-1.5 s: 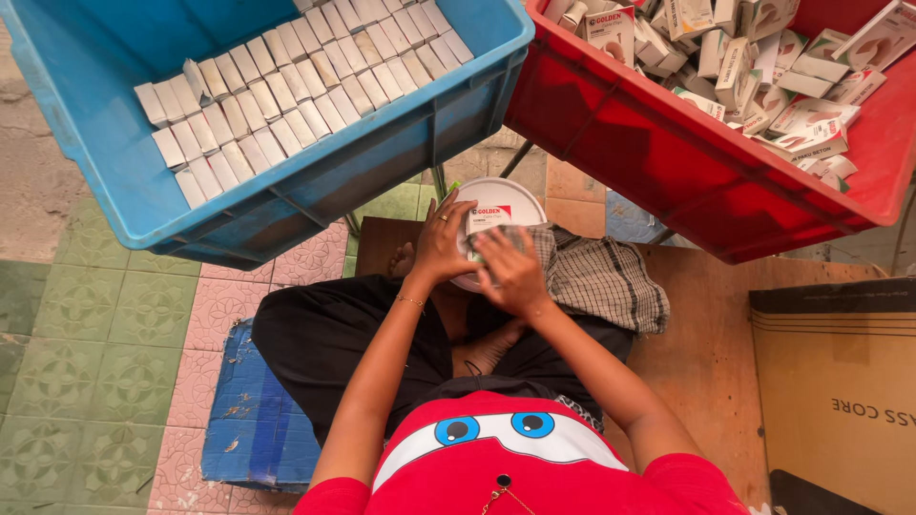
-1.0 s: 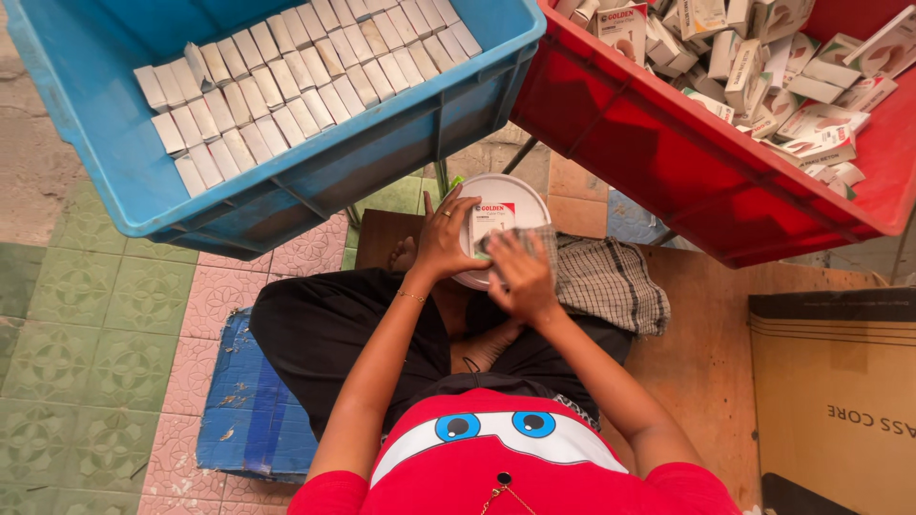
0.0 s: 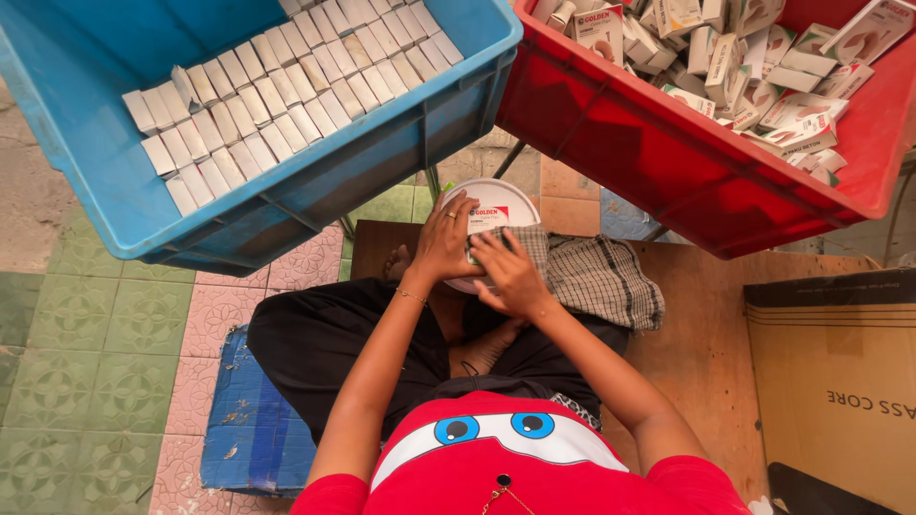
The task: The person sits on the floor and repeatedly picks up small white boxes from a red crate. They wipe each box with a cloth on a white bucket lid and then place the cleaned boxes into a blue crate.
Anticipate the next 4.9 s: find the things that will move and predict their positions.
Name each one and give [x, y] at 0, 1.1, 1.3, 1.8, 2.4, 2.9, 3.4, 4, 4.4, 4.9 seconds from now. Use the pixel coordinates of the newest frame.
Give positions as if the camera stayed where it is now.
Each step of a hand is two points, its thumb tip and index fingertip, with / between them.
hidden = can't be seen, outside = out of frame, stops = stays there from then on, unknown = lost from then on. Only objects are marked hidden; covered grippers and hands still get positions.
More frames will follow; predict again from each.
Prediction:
right hand: [472, 283]/[469, 250] [488, 251]/[481, 229] [478, 280]/[469, 256] [498, 258]/[495, 235] [468, 265]/[462, 243] [485, 259]/[482, 235] [497, 277]/[487, 263] [462, 272]/[472, 228] [474, 266]/[485, 224] [483, 286]/[485, 251]

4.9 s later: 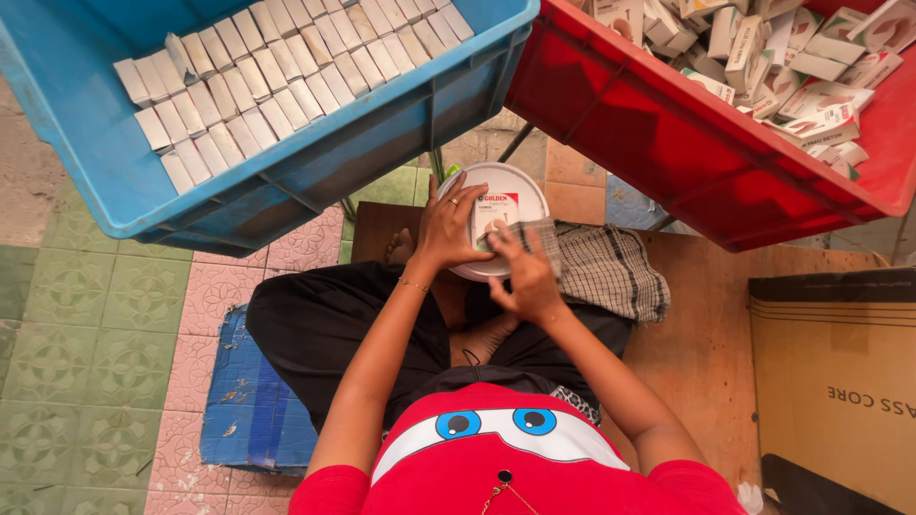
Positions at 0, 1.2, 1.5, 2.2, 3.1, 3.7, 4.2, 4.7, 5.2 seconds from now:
checkered cloth: [594, 267] [600, 266] [600, 266] [598, 265] [603, 269] [629, 275] [621, 275] [612, 276] [607, 278]
left hand: [494, 258]/[488, 190] [496, 256]/[488, 190] [495, 258]/[488, 190] [490, 251]/[486, 191] [497, 258]/[489, 191] [520, 260]/[516, 187] [493, 268]/[492, 194] [488, 268]/[486, 193] [483, 265]/[478, 193]
right hand: [489, 275]/[492, 239] [511, 232]/[513, 206] [518, 240]/[513, 219] [471, 238]/[494, 194] [506, 273]/[501, 257] [547, 238]/[547, 233] [497, 270]/[484, 243] [500, 269]/[484, 233] [492, 258]/[481, 222]

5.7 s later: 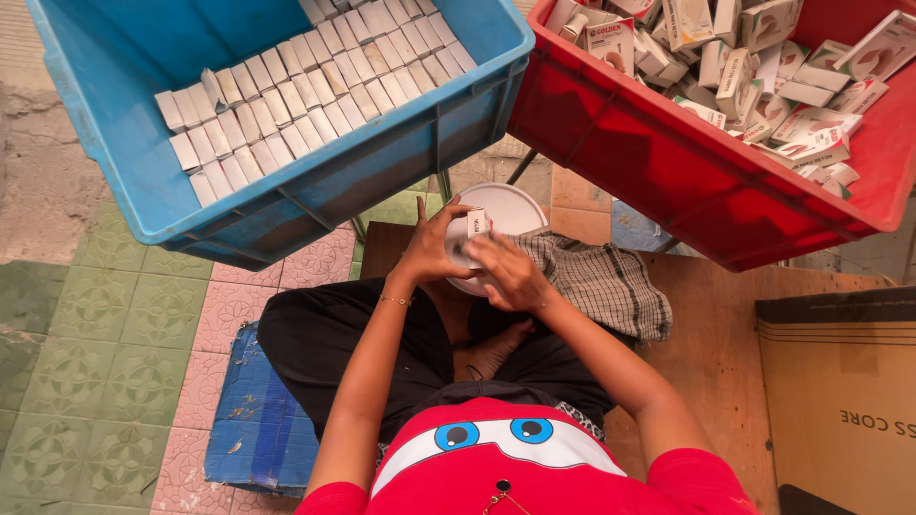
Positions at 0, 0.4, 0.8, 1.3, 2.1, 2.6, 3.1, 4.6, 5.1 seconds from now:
left hand: [475, 277]/[470, 211] [469, 274]/[459, 208] [478, 266]/[489, 192] [489, 276]/[483, 206] stops
right hand: [485, 289]/[467, 250] [481, 310]/[475, 267] [474, 291]/[473, 247] [475, 266]/[485, 221] [472, 296]/[472, 252] [482, 246]/[489, 216] [466, 278]/[466, 246] [492, 253]/[490, 227] [493, 291]/[487, 265]

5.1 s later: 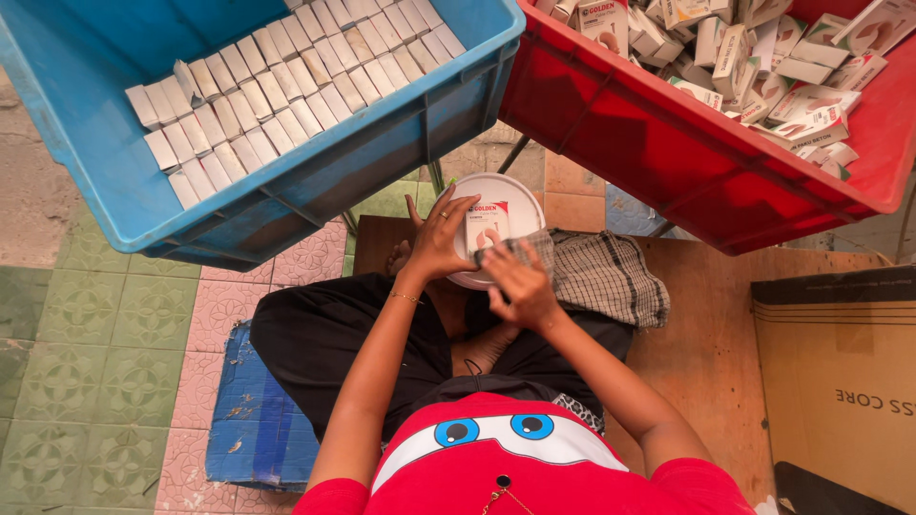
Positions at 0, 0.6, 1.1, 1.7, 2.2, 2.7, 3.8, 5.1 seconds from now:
checkered cloth: [594, 276] [595, 276] [593, 272] [619, 281] [614, 283] [603, 280] stops
left hand: [480, 265]/[479, 198] [478, 265]/[477, 196] [477, 259]/[476, 198] [513, 260]/[504, 191] [502, 271]/[497, 204] [494, 267]/[492, 207] [482, 271]/[473, 209] [486, 271]/[477, 208]
right hand: [489, 288]/[482, 261] [488, 243]/[490, 218] [470, 244]/[474, 216] [551, 232]/[548, 229] [508, 255]/[493, 220] [500, 286]/[480, 256] [472, 289]/[470, 247] [512, 255]/[506, 234]

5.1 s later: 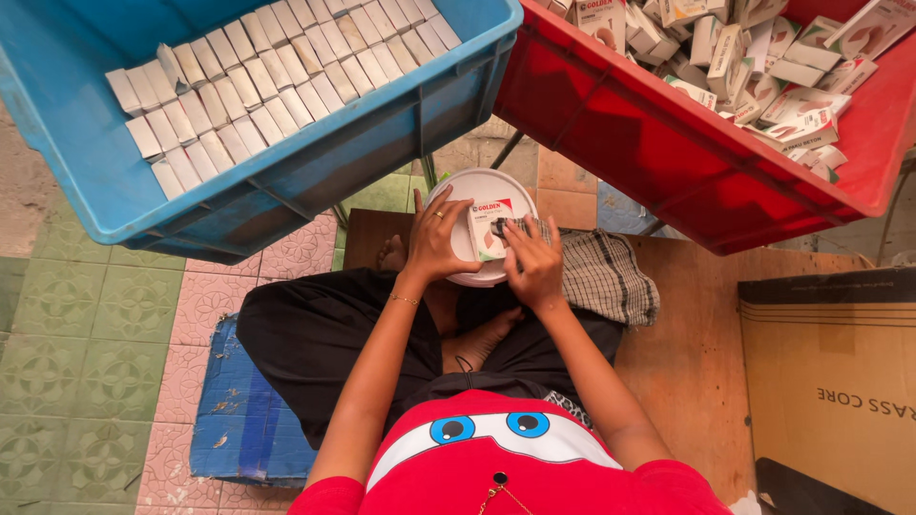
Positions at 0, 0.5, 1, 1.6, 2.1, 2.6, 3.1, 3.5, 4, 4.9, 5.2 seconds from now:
small white Golden box: [491, 230] [492, 220] [490, 228] [492, 225] [492, 225] [491, 227] [486, 232] [468, 225] [452, 204] outside outside
checkered cloth: [594, 275] [589, 271] [591, 268] [587, 270] [590, 270] [594, 272] [599, 275] [644, 221] stops
left hand: [482, 266]/[473, 202] [480, 264]/[474, 203] [482, 265]/[473, 202] [482, 265]/[473, 201] [481, 267]/[472, 203] [482, 268]/[472, 203] [480, 269]/[471, 204] [458, 247]/[421, 204] [448, 224]/[415, 192] outside outside
right hand: [508, 250]/[502, 229] [465, 271]/[470, 233] [480, 247]/[487, 212] [470, 258]/[475, 221] [495, 277]/[486, 249] [486, 253]/[485, 223] [498, 225]/[495, 201] [485, 243]/[495, 207] [463, 219]/[486, 187] outside outside

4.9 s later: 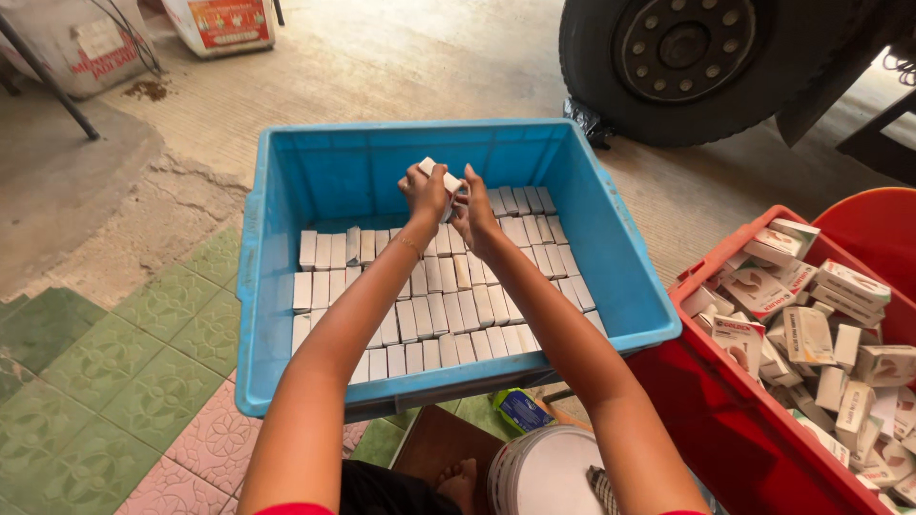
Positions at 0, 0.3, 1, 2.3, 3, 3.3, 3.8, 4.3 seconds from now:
small white Golden box: [441, 179] [446, 187] [447, 208] hidden hidden hidden hidden hidden
small white Golden box: [737, 348] [737, 348] [737, 348] [737, 348] [759, 355] [753, 346] [776, 350] [832, 321]
left hand: [445, 167]/[423, 168] [445, 177]/[431, 173] [449, 181]/[441, 194] [619, 333]/[599, 267] [761, 360]/[741, 335] [754, 350]/[724, 336] [817, 367]/[757, 334] [866, 359]/[827, 300]
right hand: [468, 163]/[457, 178] [465, 156]/[461, 182] [459, 188]/[461, 207] [651, 313]/[644, 300] [786, 371]/[795, 361] [767, 371]/[781, 364] [782, 373]/[774, 369] [807, 348]/[807, 335]

